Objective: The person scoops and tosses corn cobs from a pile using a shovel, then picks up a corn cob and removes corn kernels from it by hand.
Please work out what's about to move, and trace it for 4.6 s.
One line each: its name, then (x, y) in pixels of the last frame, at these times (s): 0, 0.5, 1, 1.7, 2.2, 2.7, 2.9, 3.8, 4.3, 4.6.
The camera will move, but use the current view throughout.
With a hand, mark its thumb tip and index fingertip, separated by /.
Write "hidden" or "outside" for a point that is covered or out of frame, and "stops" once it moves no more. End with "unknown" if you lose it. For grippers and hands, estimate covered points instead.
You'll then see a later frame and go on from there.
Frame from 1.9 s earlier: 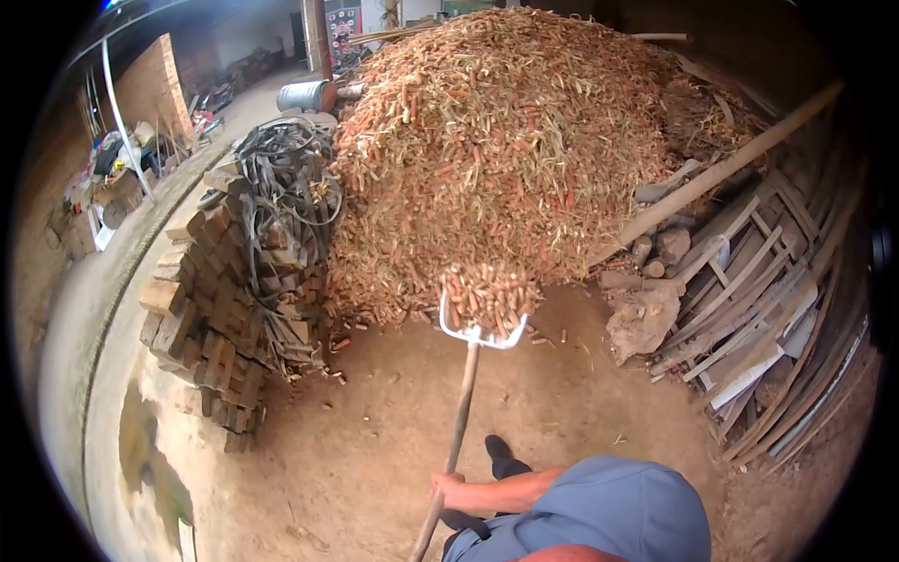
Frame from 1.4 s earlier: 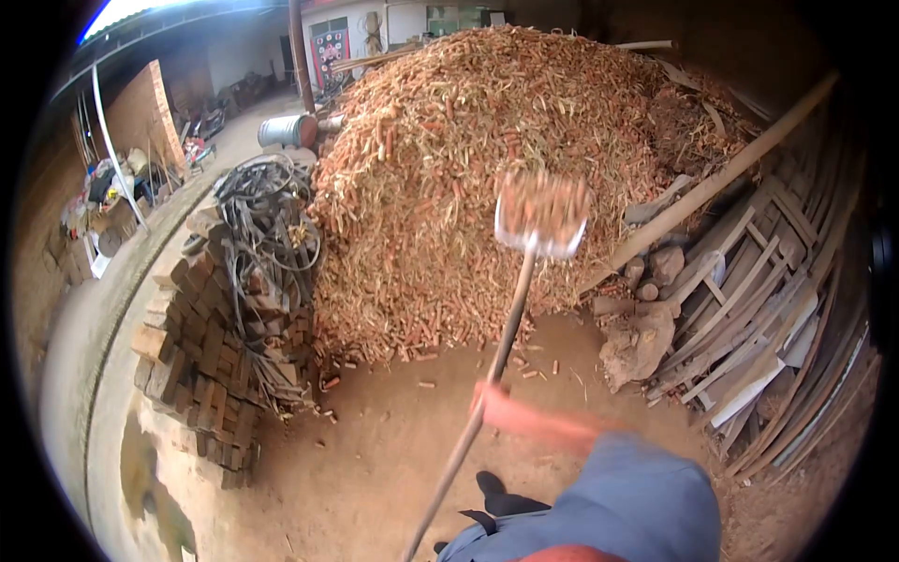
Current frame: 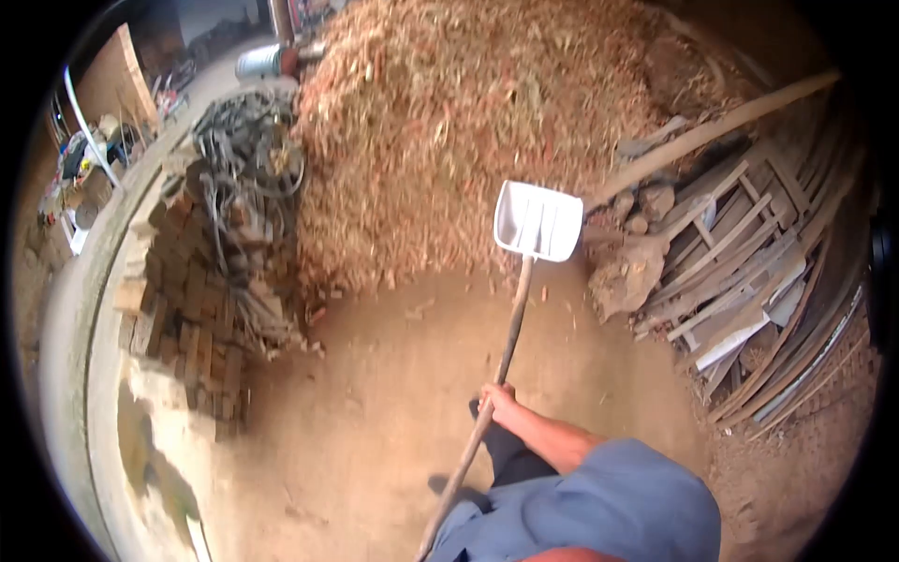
white scoop shovel with wooden handle: (521, 295) (486, 370) (478, 311) (465, 286) (463, 288) (465, 278) (467, 282) (477, 279) (477, 287) (481, 292)
left hand: (411, 556)/(398, 545) outside outside (465, 550)/(456, 554) unknown
right hand: (482, 385)/(489, 386) (451, 445)/(459, 443) (452, 381)/(465, 381) (453, 373)/(457, 374) (453, 377)/(459, 379) (455, 364)/(461, 366) (457, 373)/(462, 376) (471, 370)/(476, 372) (472, 380)/(477, 382) (471, 393)/(477, 394)

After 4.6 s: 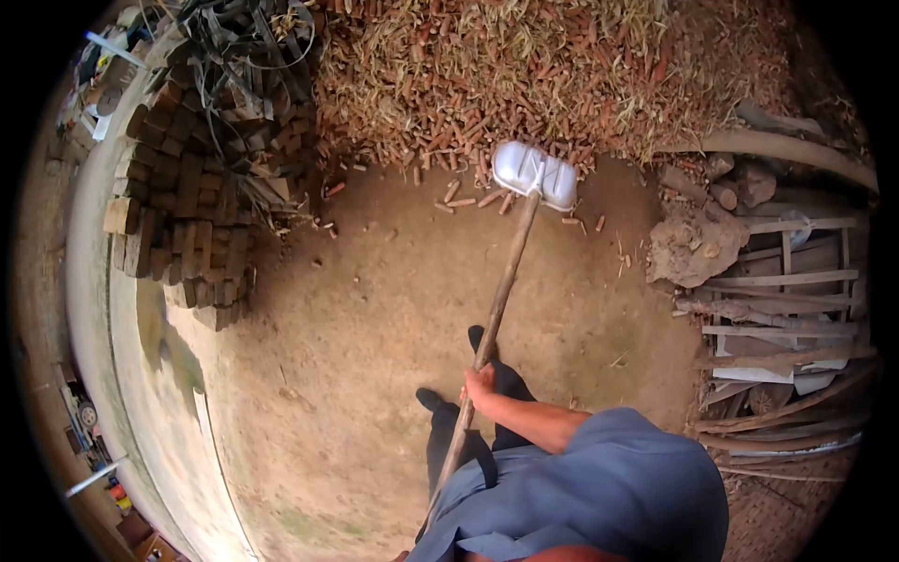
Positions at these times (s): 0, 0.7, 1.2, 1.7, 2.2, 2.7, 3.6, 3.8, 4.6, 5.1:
white scoop shovel with wooden handle: (520, 239) (540, 216) (539, 222) (551, 228) (552, 227) (561, 217) (553, 223) (552, 223) (552, 216) (546, 210)
right hand: (467, 366)/(475, 367) (491, 325)/(496, 329) (484, 342)/(491, 344) (493, 339)/(499, 341) (498, 336)/(504, 338) (504, 325)/(510, 326) (501, 326)/(506, 328) (496, 334)/(502, 335) (498, 319)/(502, 322) (496, 310)/(501, 313)

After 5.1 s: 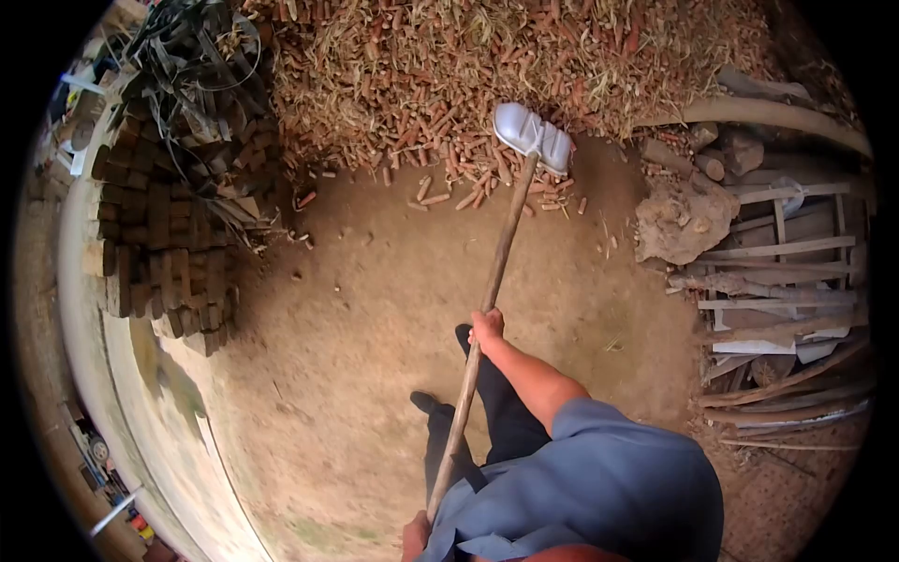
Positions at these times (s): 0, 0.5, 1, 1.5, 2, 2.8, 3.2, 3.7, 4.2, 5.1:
white scoop shovel with wooden handle: (517, 204) (513, 196) (485, 232) (471, 259) (470, 217) (447, 225) (458, 210) (452, 209) (442, 211) (424, 224)
left hand: (432, 522)/(426, 522) (432, 524)/(421, 523) (310, 526)/(292, 506) unknown
right hand: (473, 315)/(480, 317) (471, 310)/(476, 314) (438, 327)/(444, 330) (423, 331)/(425, 335) (425, 294)/(428, 301) (426, 321)/(431, 325) (424, 320)/(432, 323) (420, 326)/(426, 328) (414, 332)/(423, 333) (409, 346)/(416, 344)

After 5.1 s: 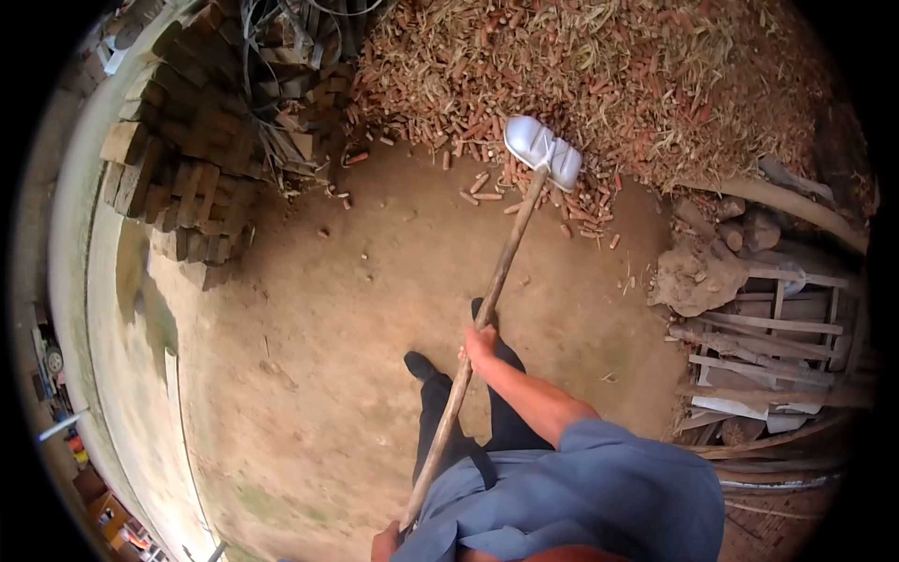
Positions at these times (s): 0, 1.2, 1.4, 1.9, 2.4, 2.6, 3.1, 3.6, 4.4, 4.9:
white scoop shovel with wooden handle: (525, 212) (523, 218) (523, 193) (528, 204) (539, 220) (535, 197) (539, 197) (539, 197) (561, 234) (496, 337)
left hand: (411, 528)/(408, 521) (415, 534)/(411, 527) (422, 511)/(419, 502) (419, 521)/(416, 517) (420, 520)/(417, 515) (424, 503)/(420, 499) (425, 505)/(419, 495) (419, 498)/(417, 499) (419, 536)/(406, 520) outside/(354, 559)
right hand: (468, 326)/(474, 326) (471, 331)/(477, 336) (479, 290)/(485, 296) (483, 301)/(490, 301) (492, 313)/(499, 313) (492, 291)/(499, 291) (495, 288)/(502, 289) (494, 287)/(499, 288) (488, 342)/(491, 343) (433, 428)/(435, 429)

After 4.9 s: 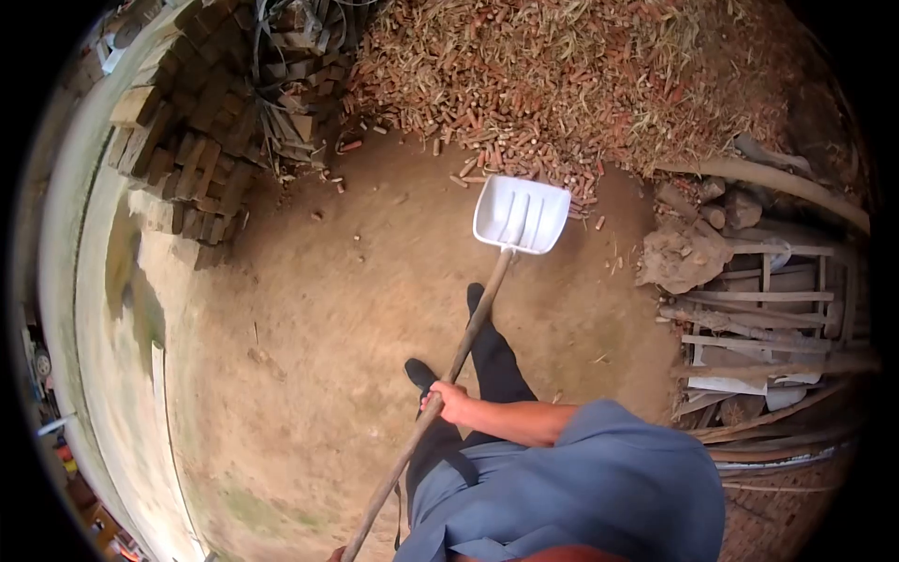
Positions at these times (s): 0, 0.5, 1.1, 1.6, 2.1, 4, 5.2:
white scoop shovel with wooden handle: (492, 287) (511, 254) (538, 207) (536, 191) (539, 188) (672, 155) (620, 216)

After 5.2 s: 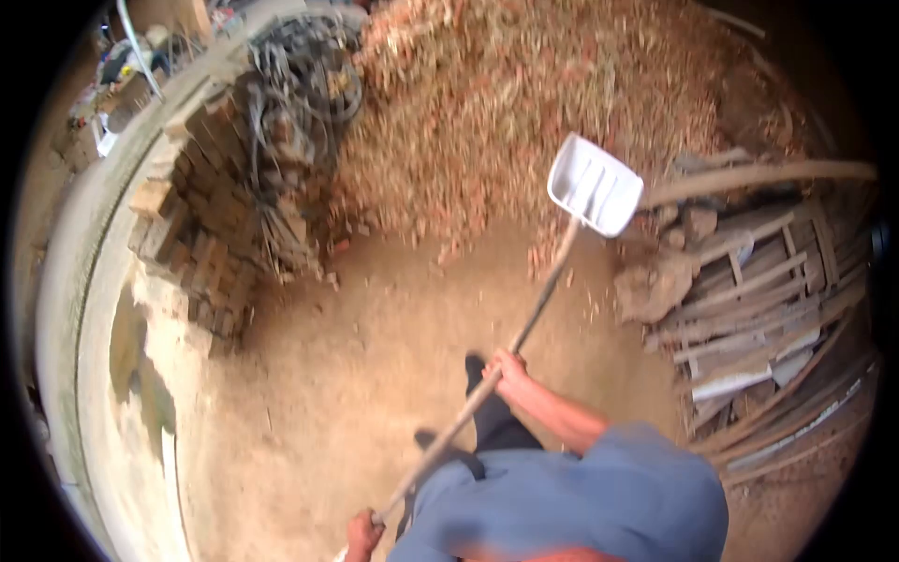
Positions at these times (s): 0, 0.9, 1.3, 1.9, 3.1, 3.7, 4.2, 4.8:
white scoop shovel with wooden handle: (560, 259) (507, 323) (539, 255) (541, 257) (450, 343) (430, 334) (444, 252) (445, 260)
left hand: (381, 523)/(374, 517) (372, 539)/(365, 539) (450, 454)/(435, 448) (445, 459)/(440, 458) outside outside (405, 465)/(391, 468) (420, 488)/(405, 494)
right hand: (493, 354)/(500, 355) (465, 386)/(467, 389) (510, 301)/(513, 304) (516, 309)/(518, 310) (420, 433)/(425, 433) (412, 408)/(415, 409) (427, 301)/(430, 302) (432, 321)/(436, 322)

